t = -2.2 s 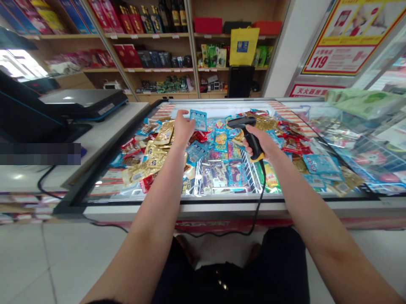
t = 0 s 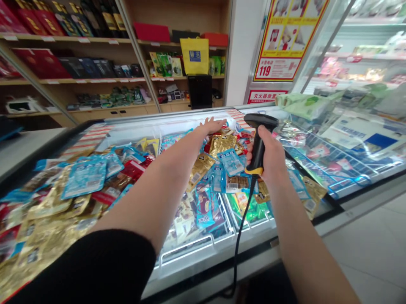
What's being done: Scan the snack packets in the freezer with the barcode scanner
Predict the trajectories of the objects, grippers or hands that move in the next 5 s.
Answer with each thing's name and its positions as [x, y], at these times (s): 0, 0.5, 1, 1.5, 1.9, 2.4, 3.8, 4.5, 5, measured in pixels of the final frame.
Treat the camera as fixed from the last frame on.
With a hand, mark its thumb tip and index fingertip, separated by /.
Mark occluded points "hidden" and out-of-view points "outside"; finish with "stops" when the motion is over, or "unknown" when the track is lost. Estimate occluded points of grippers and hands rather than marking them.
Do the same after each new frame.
black and yellow barcode scanner: [259, 139] [252, 142] [249, 145] [256, 140] [244, 144] [217, 156] [187, 174] [197, 167] [208, 158]
light blue snack packet: hidden hidden hidden hidden hidden [174, 173] [140, 166] [135, 159] [85, 179]
left hand: [226, 122]/[222, 122] [224, 137]/[223, 136] [226, 151]/[220, 137] [258, 252]/[263, 218] [211, 166]/[205, 153] [182, 171]/[174, 167] [147, 161]/[145, 166] [141, 157]/[141, 158] [132, 156]/[131, 150]
right hand: [258, 126]/[253, 137] [251, 130]/[248, 140] [248, 133]/[244, 145] [260, 122]/[244, 137] [246, 129]/[234, 145] [213, 138]/[208, 153] [177, 161]/[183, 178] [188, 153]/[192, 169] [202, 145]/[201, 160]

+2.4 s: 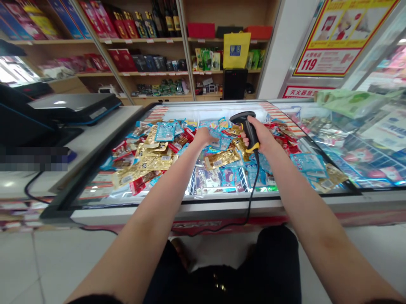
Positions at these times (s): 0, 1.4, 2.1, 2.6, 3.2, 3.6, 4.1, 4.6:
black and yellow barcode scanner: [249, 128] [228, 134] [234, 133] [242, 129] [247, 129] [251, 129] [243, 133] [243, 134]
light blue snack packet: [215, 138] [196, 128] [194, 123] [163, 132] [166, 137] stops
light blue snack packet: hidden hidden hidden [222, 143] [222, 143] [222, 142] [214, 127] [212, 126]
left hand: [217, 141]/[212, 138] [196, 129]/[194, 132] [193, 125]/[192, 126] [185, 126]/[184, 122] [221, 141]/[212, 138] [224, 145]/[216, 138] [210, 129]/[207, 128] [208, 130]/[205, 127]
right hand: [249, 114]/[243, 126] [223, 124]/[224, 137] [229, 122]/[230, 134] [239, 118]/[237, 129] [246, 119]/[240, 129] [249, 117]/[243, 128] [241, 122]/[239, 134] [238, 124]/[238, 136]

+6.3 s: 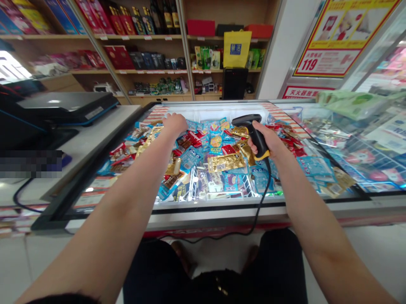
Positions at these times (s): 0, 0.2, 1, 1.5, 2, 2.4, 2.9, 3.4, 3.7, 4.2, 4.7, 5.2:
black and yellow barcode scanner: [254, 133] [258, 131] [272, 127] [266, 129] [241, 132] [242, 133] [248, 133] [255, 129] [258, 131] [265, 131] [262, 132] [242, 140]
gold foil snack packet: [239, 132] [239, 132] [248, 130] [232, 127] [217, 128] [205, 129] [202, 127] [174, 131] [169, 134] stops
red snack packet: hidden hidden hidden hidden hidden hidden hidden hidden hidden [238, 132] [226, 131] [211, 130]
right hand: [252, 121]/[248, 133] [256, 120]/[252, 132] [271, 115]/[262, 126] [264, 118]/[259, 129] [239, 120]/[237, 133] [239, 122]/[236, 134] [245, 120]/[240, 132] [254, 117]/[249, 130] [257, 118]/[253, 131] [264, 121]/[258, 131] [260, 120]/[256, 132] [239, 129]/[238, 142]

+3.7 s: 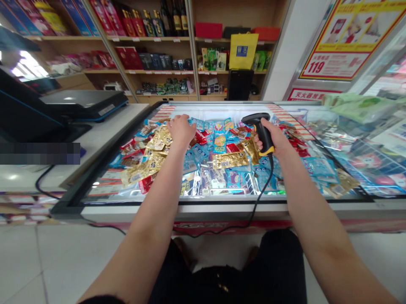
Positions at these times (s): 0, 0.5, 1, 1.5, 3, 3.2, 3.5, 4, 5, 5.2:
black and yellow barcode scanner: [262, 130] [268, 130] [266, 131] [246, 138] [250, 139] [250, 138] [252, 136] [253, 136] [264, 133] [262, 132]
red snack packet: hidden [242, 132] [230, 130] [216, 128] hidden hidden [193, 115] hidden hidden hidden
left hand: [193, 124]/[189, 118] [238, 127]/[235, 128] unknown
right hand: [261, 118]/[256, 131] [268, 120]/[262, 130] [264, 120]/[260, 132] [243, 128]/[242, 140] [246, 129]/[246, 144] [248, 128]/[246, 141] [249, 125]/[247, 138] [252, 124]/[248, 136] [262, 122]/[258, 132] [260, 121]/[255, 133]

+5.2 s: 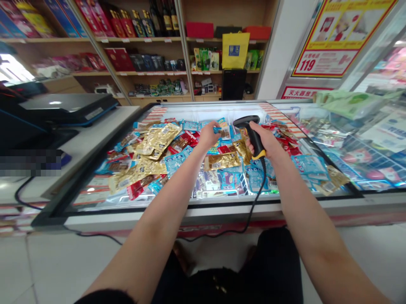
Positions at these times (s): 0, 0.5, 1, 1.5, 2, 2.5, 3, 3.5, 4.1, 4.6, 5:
black and yellow barcode scanner: [252, 133] [238, 135] [239, 136] [242, 135] [242, 136] [248, 134] [255, 132] [251, 133] [241, 140] [241, 142] [239, 138]
blue and brown snack packet: [224, 131] [210, 131] [210, 131] [205, 128] hidden hidden hidden hidden hidden hidden hidden
gold foil snack packet: [224, 160] [224, 160] [224, 160] [224, 160] [224, 160] [224, 160] [231, 152] [224, 135] [215, 132] [214, 132] [204, 128]
left hand: [219, 135]/[219, 128] [204, 133]/[205, 128] [204, 133]/[205, 128] [200, 129]/[200, 121] [165, 127]/[162, 125] [202, 137]/[202, 130] [228, 160]/[224, 149] [219, 136]/[221, 132] [208, 130]/[208, 128] [207, 130]/[207, 127] [196, 126]/[198, 122]
right hand: [250, 122]/[246, 133] [235, 124]/[234, 136] [236, 125]/[234, 137] [238, 123]/[237, 136] [240, 124]/[237, 136] [246, 123]/[241, 133] [254, 119]/[249, 132] [249, 123]/[246, 134] [238, 132]/[239, 146] [236, 133]/[241, 150] [235, 127]/[237, 144]

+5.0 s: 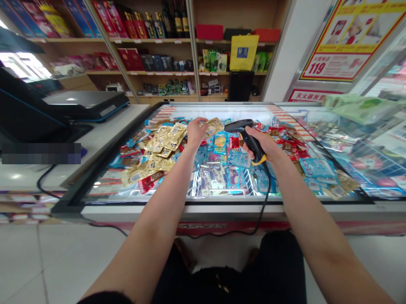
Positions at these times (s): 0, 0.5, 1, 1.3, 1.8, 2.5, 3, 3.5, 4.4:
black and yellow barcode scanner: [249, 138] [242, 136] [257, 137] [266, 135] [263, 134] [255, 136] stops
gold foil snack packet: [213, 127] [174, 126] stops
light blue snack packet: [237, 158] [237, 158] [237, 158] [237, 158] [237, 139] [227, 131] [227, 131] [224, 131] hidden
left hand: [205, 125]/[207, 121] [170, 129]/[169, 126] [212, 136]/[212, 129] [240, 167]/[241, 150] [234, 143]/[230, 134] [225, 137]/[222, 132] stops
right hand: [245, 127]/[246, 144] [240, 125]/[239, 139] [254, 126]/[250, 138] [263, 125]/[259, 137] [261, 124]/[257, 135] [255, 125]/[248, 135] [256, 125]/[249, 135] stops

